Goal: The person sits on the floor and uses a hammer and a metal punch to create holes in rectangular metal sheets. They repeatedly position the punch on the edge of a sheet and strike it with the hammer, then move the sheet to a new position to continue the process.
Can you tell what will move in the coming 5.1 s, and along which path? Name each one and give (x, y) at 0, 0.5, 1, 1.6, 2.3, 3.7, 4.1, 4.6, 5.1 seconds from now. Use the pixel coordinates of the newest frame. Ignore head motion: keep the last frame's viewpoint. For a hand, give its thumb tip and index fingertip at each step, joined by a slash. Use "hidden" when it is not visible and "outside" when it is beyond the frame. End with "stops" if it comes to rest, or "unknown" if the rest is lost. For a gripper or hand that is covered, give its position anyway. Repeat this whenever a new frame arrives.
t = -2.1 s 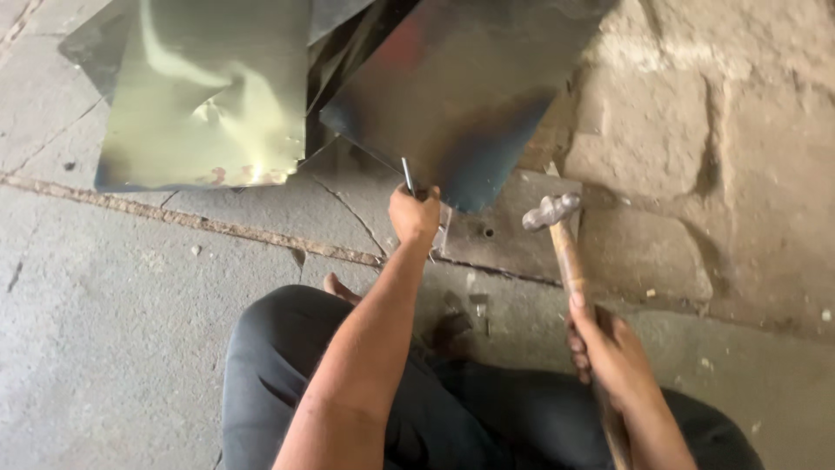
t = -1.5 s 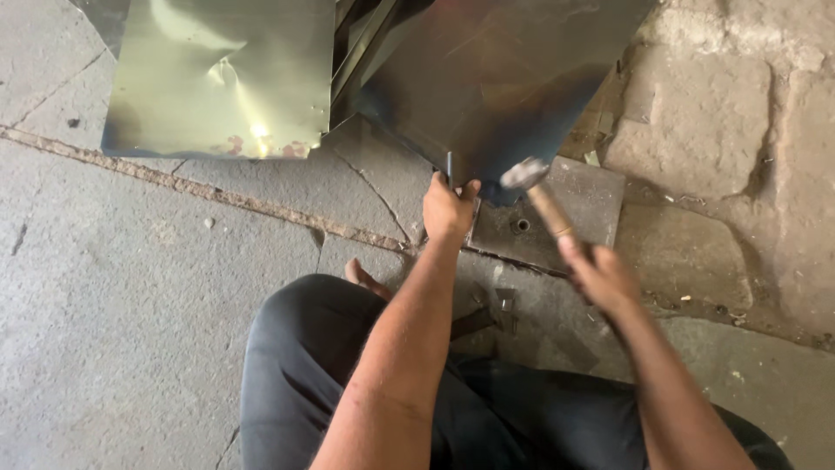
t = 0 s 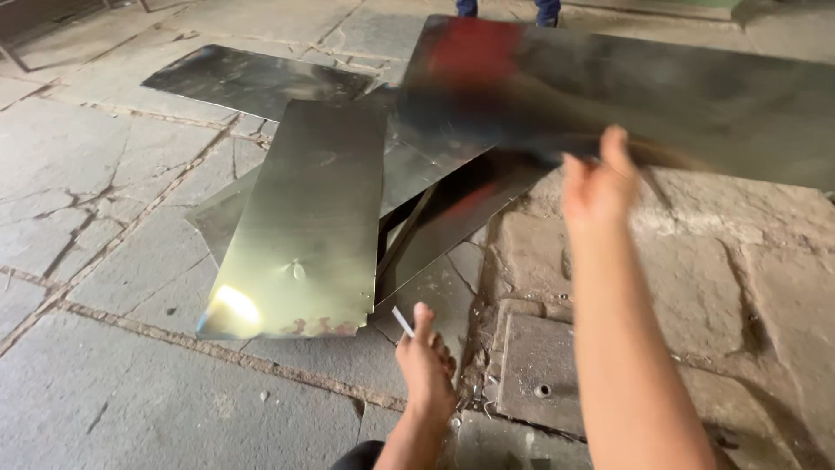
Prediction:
ball-peen hammer with wooden handle: hidden (683, 430) (683, 430) (698, 446) (716, 465) (557, 392) (588, 400) (585, 405) (679, 412)
thin metal punch: (404, 324) (427, 298) (461, 305) (469, 317) (465, 317) (479, 305) (479, 306) (482, 307) (502, 315)
dark metal sheet with blue-tinted end: (613, 102) (569, 205) (559, 208) (547, 223) (510, 237) (535, 255) (528, 249) (531, 255) (518, 240)
left hand: (417, 307)/(432, 321) (441, 292)/(456, 303) (476, 304)/(480, 320) (491, 319)/(483, 333) (495, 329)/(471, 331) (503, 329)/(489, 324) (503, 329)/(490, 320) (504, 331)/(488, 324) (525, 340)/(492, 314)
right hand: (614, 138)/(602, 127) (649, 319)/(646, 308) (686, 358)/(681, 365) (641, 354)/(633, 354) outside/(683, 427) (557, 403)/(573, 430) (588, 411)/(600, 435) (589, 417)/(604, 445) (687, 437)/(676, 452)

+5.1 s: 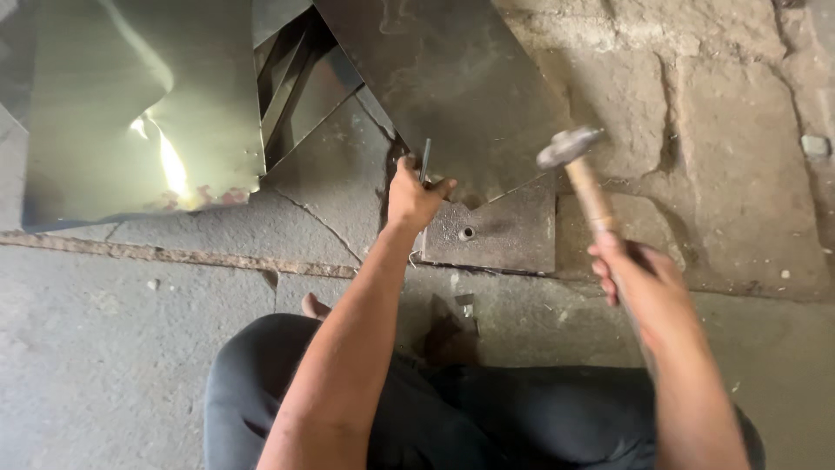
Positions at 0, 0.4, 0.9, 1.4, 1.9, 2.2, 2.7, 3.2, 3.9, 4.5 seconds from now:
ball-peen hammer with wooden handle: (603, 228) (580, 340) (571, 338) (570, 332) (570, 334) (567, 332) (568, 329) (569, 329) (679, 287) (578, 281)
thin metal punch: (425, 161) (411, 182) (420, 188) (420, 182) (426, 186) (428, 186) (502, 200) (491, 196) (500, 204) (488, 211)
dark metal sheet with blue-tinted end: (437, 65) (442, 65) (461, 83) (461, 82) (466, 86) (467, 88) (478, 101) stops
left hand: (452, 183)/(416, 162) (444, 201)/(416, 182) (445, 202)/(417, 181) (447, 201)/(417, 180) (450, 204)/(418, 183) (452, 204)/(424, 185) (516, 212)/(511, 199) (502, 213)/(492, 206) (508, 220)/(497, 213) (499, 228)/(488, 219)
right hand: (605, 248)/(595, 264) (579, 282)/(559, 306) (568, 277)/(545, 299) (569, 277)/(544, 300) (569, 278)/(544, 300) (567, 277)/(542, 299) (566, 278)/(543, 300) (566, 280)/(543, 302) (653, 333)/(616, 323) (584, 300)/(574, 326)

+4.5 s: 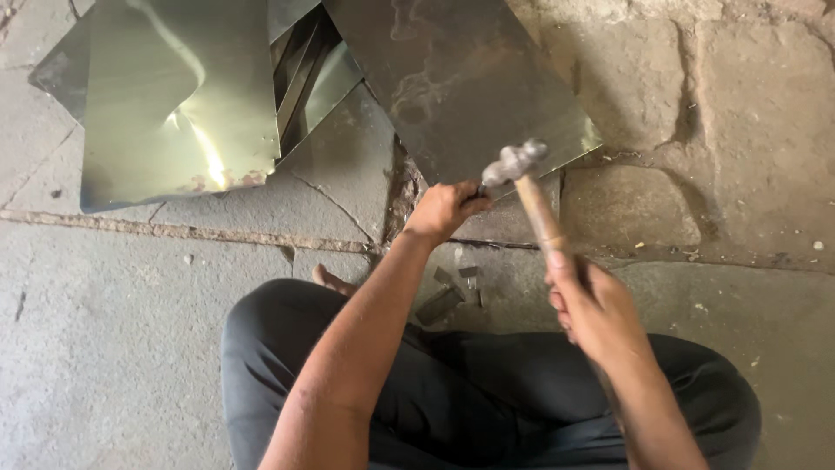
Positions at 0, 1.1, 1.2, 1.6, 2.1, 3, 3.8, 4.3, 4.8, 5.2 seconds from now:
ball-peen hammer with wooden handle: (553, 248) (551, 271) (553, 247) (503, 223) (608, 242) hidden hidden (545, 228) (545, 228) (547, 207)
thin metal punch: (480, 191) (404, 173) (402, 180) (403, 182) (398, 151) (203, 177) outside (136, 127) (279, 169) (359, 192)
dark metal sheet with blue-tinted end: (450, 72) (434, 73) (436, 62) (441, 72) (378, 17) outside outside (215, 33) stops
shiny greenish metal sheet: (180, 78) (180, 78) (180, 78) (180, 78) (180, 78) (127, 57) outside (96, 10) (166, 56) (348, 39)
left hand: (489, 206)/(481, 199) (426, 184)/(411, 183) (424, 184)/(405, 185) (424, 186)/(408, 187) (422, 157)/(396, 155) (221, 146)/(219, 162) outside (155, 48)/(137, 56) (244, 131)/(209, 126) (388, 170)/(382, 179)
right hand: (557, 264)/(552, 292) (543, 279)/(539, 304) (543, 260)/(541, 287) (502, 232)/(518, 253) (580, 240)/(612, 232) (414, 57)/(434, 33) (288, 106)/(281, 110) outside/(271, 16) outside (493, 106)/(501, 94)

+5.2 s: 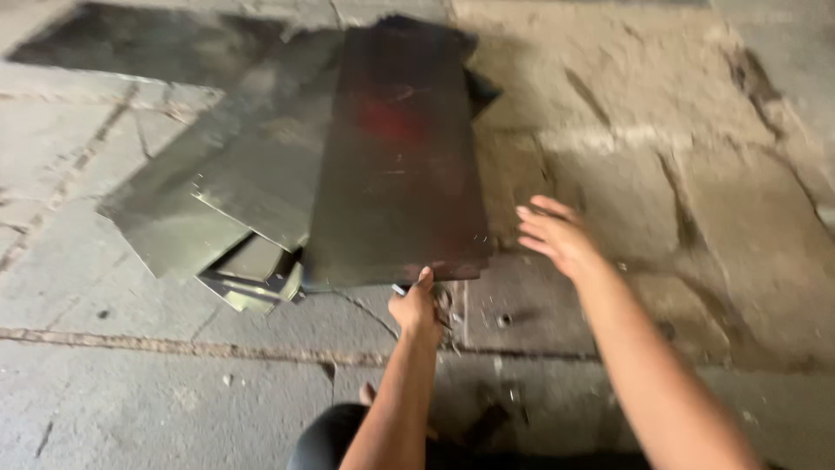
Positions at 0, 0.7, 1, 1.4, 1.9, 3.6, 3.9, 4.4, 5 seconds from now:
ball-peen hammer with wooden handle: (628, 324) (612, 291) (547, 302) (543, 307) (558, 313) (683, 366) (683, 366) (683, 366) hidden
thin metal punch: (401, 289) (429, 295) (424, 295) (425, 296) (419, 294) hidden hidden (358, 189) (318, 168)
shiny greenish metal sheet: (398, 157) (414, 170) (410, 171) (406, 173) (408, 178) (270, 155) (295, 159) (260, 169) (258, 151)
left hand: (429, 268)/(421, 275) (459, 288)/(440, 294) (456, 286)/(443, 292) (456, 285)/(446, 291) (446, 278)/(436, 285) (112, 336)/(130, 320) (98, 255)/(114, 242) (370, 170)/(375, 186) (329, 160)/(334, 174)
right hand: (527, 211)/(528, 199) (602, 310)/(605, 328) (532, 309)/(553, 332) (531, 314)/(556, 337) (555, 321)/(562, 342) (599, 340)/(626, 317) (561, 345)/(580, 326) (565, 335)/(579, 315) (550, 286)/(557, 296)

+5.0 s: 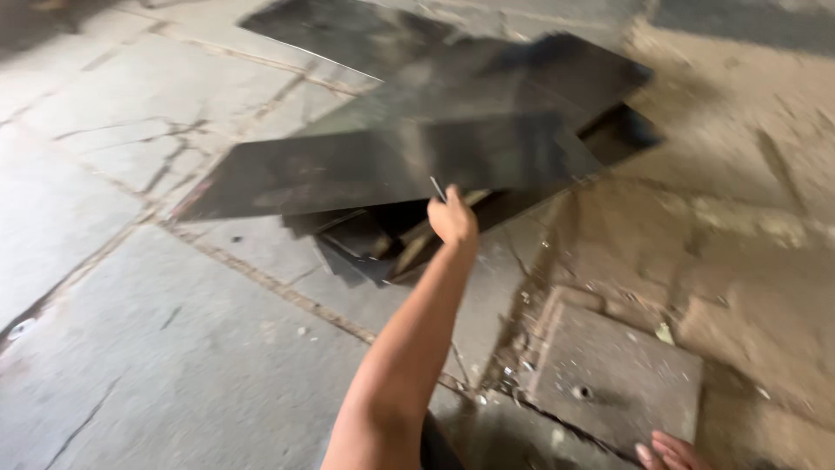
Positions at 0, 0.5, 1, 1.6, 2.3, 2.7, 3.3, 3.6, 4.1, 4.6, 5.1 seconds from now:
ball-peen hammer with wooden handle: hidden hidden hidden hidden (634, 436) (606, 426) (641, 450) (651, 446) outside outside outside
thin metal punch: (438, 191) (386, 260) (447, 244) (502, 319) (508, 319) (512, 316) (518, 312) (519, 315) (515, 323) (495, 305) (462, 307)
shiny greenish metal sheet: (391, 163) (370, 220) (516, 204) (507, 210) (529, 224) (535, 225) (539, 220) (543, 217) (538, 211) (538, 210) (569, 210)
left hand: (451, 187)/(451, 200) (395, 257)/(394, 261) (468, 251)/(458, 243) (534, 338)/(508, 343) (539, 344)/(516, 329) (543, 344)/(521, 328) (546, 343)/(521, 330) (547, 344)/(521, 327) (544, 346)/(524, 338) (521, 315)/(513, 319) (487, 316)/(480, 310)
right hand: (650, 402)/(655, 415) (602, 245)/(583, 243) (666, 317)/(677, 296) (701, 432)/(729, 424) (636, 439)/(641, 465) (608, 428)/(620, 466) (639, 441)/outside (643, 445)/outside (671, 458)/outside (695, 429)/(694, 425) (624, 305)/(639, 283)

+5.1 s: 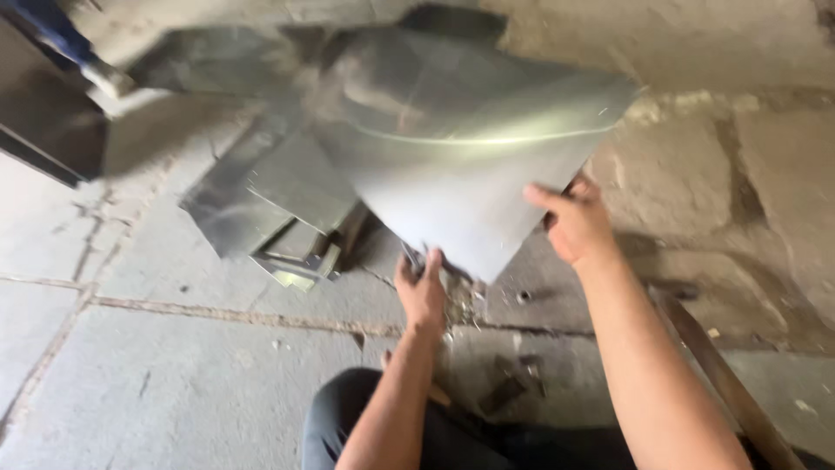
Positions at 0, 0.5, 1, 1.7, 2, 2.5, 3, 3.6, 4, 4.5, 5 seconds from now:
ball-peen hammer with wooden handle: (715, 372) (715, 372) (715, 372) (715, 372) (715, 372) (743, 348) (743, 368) (658, 354) (670, 361) (590, 360) (531, 309)
thin metal punch: (412, 258) (483, 269) (484, 264) (485, 269) (482, 266) (556, 252) (558, 261) (552, 286) (511, 235) (465, 251) (463, 259)
shiny greenish metal sheet: (457, 137) (529, 150) (539, 167) (540, 170) (543, 170) (548, 177) (548, 177) (548, 177) (548, 177) (521, 159) (521, 164)
left hand: (435, 258)/(429, 256) (506, 278)/(500, 281) (507, 273)/(496, 276) (508, 278)/(497, 280) (507, 271)/(497, 279) (573, 266)/(564, 258) (572, 273)/(562, 270) (565, 287)/(559, 278) (529, 239)/(524, 248) (489, 262)/(476, 264) (486, 265)/(474, 267)
right hand: (531, 200)/(538, 177) (599, 257)/(599, 250) (592, 273)/(594, 270) (592, 276)/(596, 273) (593, 275)/(594, 273) (714, 344)/(741, 333) (755, 363)/(727, 376) (655, 343)/(649, 382) (666, 341)/(657, 375) (611, 358)/(619, 390) (556, 307)/(574, 334)

